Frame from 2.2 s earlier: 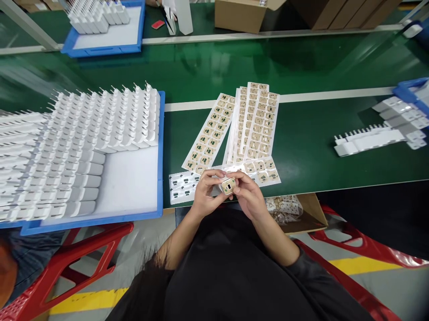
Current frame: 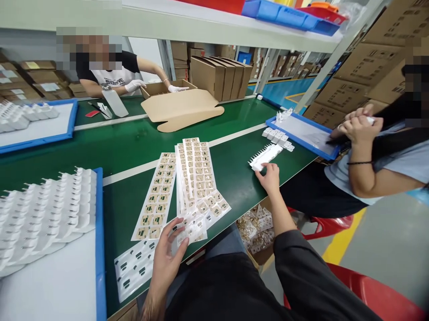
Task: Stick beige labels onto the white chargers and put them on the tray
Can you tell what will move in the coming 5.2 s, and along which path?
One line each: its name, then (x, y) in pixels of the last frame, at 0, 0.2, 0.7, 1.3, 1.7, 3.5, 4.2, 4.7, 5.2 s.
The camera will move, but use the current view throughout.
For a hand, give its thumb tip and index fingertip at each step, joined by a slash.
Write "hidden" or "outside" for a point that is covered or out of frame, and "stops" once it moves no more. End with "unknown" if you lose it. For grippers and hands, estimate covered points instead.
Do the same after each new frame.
white charger: hidden hidden hidden hidden hidden outside (160, 229) (171, 225) (175, 229)
beige label: hidden hidden hidden hidden hidden (183, 218) (185, 217) (175, 242) (179, 231)
partly used label sheet: (207, 213) (207, 213) (199, 216) (197, 230) (193, 231) hidden hidden (195, 217) (195, 217)
left hand: (185, 236)/(177, 220) (183, 235)/(178, 220) (197, 228)/(194, 213) (191, 223)/(190, 214) (184, 216)/(189, 220) outside (171, 228)/(166, 216) (173, 232)/(169, 217) (179, 237)/(174, 221)
right hand: (257, 171)/(260, 166) (257, 170)/(261, 164) (199, 208)/(193, 204) (193, 215)/(191, 215) (191, 219)/(185, 219) (186, 216)/(189, 211) (188, 211)/(190, 212) (176, 233)/(179, 233) (183, 222)/(184, 221)

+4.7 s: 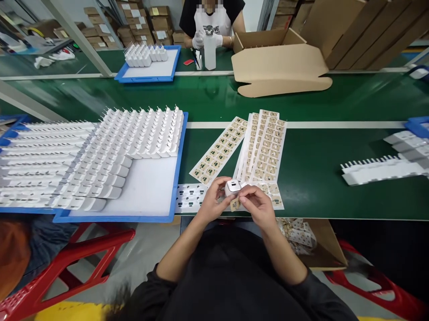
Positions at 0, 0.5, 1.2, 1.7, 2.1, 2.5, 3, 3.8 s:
beige label: (235, 203) (241, 197) (236, 195) (235, 194) (236, 195) (234, 195) (234, 194) (237, 193)
left hand: (233, 194)/(232, 179) (236, 201)/(235, 185) (238, 203)/(234, 188) (238, 203)/(233, 188) (238, 203)/(234, 188) (238, 202)/(234, 188) (238, 200)/(235, 189) (232, 197)/(232, 190)
right hand: (240, 197)/(240, 198) (248, 191)/(248, 191) (243, 190)/(243, 190) (243, 190)/(243, 190) (243, 190)/(243, 190) (240, 190)/(243, 190) (240, 190)/(240, 191) (230, 195)/(237, 187)

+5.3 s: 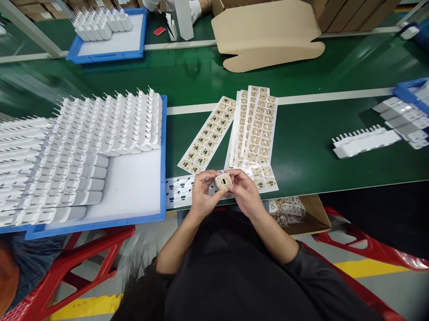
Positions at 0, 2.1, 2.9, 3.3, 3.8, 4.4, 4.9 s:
white charger: (223, 182) (226, 180) (251, 178) (332, 157) stops
left hand: (228, 190)/(214, 177) (230, 188)/(219, 173) (232, 196)/(222, 173) (232, 186)/(235, 177) (252, 186)/(251, 170) (252, 187)/(253, 171) (211, 172)/(216, 164)

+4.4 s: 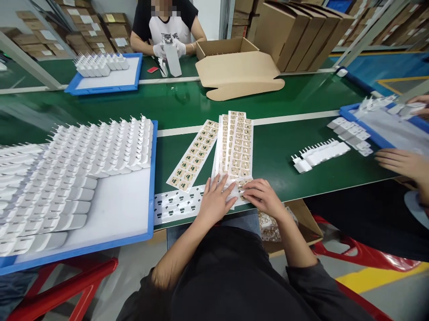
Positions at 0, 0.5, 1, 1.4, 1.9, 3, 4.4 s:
white charger: hidden hidden hidden hidden hidden (103, 198) (211, 200)
white charger: hidden hidden hidden hidden (85, 193) hidden (95, 191)
beige label: hidden (222, 197) (224, 198) (225, 198) (223, 199) (222, 198) (213, 199)
left hand: (235, 197)/(235, 183) (194, 184)/(198, 177) (78, 213)/(43, 209) (81, 201)/(64, 195) (91, 197)/(67, 196) (112, 191)/(112, 188) (218, 209)/(212, 194)
right hand: (246, 195)/(244, 196) (229, 197)/(228, 197) (228, 195)/(228, 193) (229, 195)/(228, 193) (228, 195)/(228, 194) (228, 195)/(227, 195) (217, 191)/(218, 189)

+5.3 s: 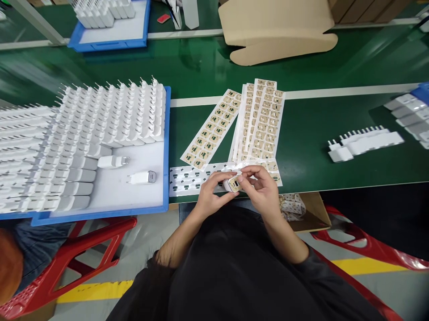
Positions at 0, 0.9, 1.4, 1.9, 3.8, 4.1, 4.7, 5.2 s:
white charger: (232, 185) (231, 184) (233, 183) (232, 185) (232, 180) (234, 180) (245, 180) (337, 157)
left hand: (237, 192)/(234, 177) (236, 192)/(232, 177) (234, 190)/(228, 180) (234, 189)/(231, 185) (233, 188)/(228, 173) stops
right hand: (239, 177)/(241, 172) (237, 178)/(236, 171) (229, 188)/(232, 176) (234, 181)/(233, 179) (285, 189)/(285, 194) (331, 196)/(342, 192) (246, 190)/(246, 175) (330, 164)/(342, 161)

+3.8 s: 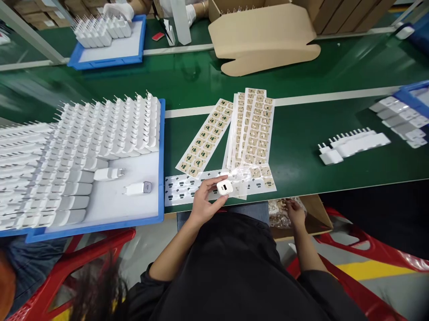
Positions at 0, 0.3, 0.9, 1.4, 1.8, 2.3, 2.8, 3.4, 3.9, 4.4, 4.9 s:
white charger: (225, 187) (226, 187) (235, 187) (324, 160) (338, 153) (345, 150) stops
white charger: (138, 188) (138, 188) (138, 188) (138, 188) (138, 188) (138, 188) (138, 188) (138, 188) (138, 188) (140, 188) (220, 182)
beige label: hidden hidden hidden hidden hidden hidden hidden hidden (244, 188) (239, 178) (240, 183)
left hand: (227, 195)/(222, 180) (224, 193)/(224, 180) (224, 196)/(224, 180) (224, 195)/(228, 186) (224, 194)/(227, 187) (229, 192)/(235, 186) (249, 182)/(247, 169) (249, 181)/(248, 169) (235, 175)/(241, 164) (143, 191)/(143, 178) (225, 188)/(219, 176)
right hand: (281, 193)/(281, 198) (326, 199)/(336, 193) (239, 196)/(238, 181) (321, 166)/(333, 163) (334, 159)/(347, 157) (314, 159)/(313, 154) (254, 177)/(253, 168) (257, 174)/(254, 175) (248, 184)/(249, 184) (246, 178)/(246, 179) (246, 179)/(247, 179)

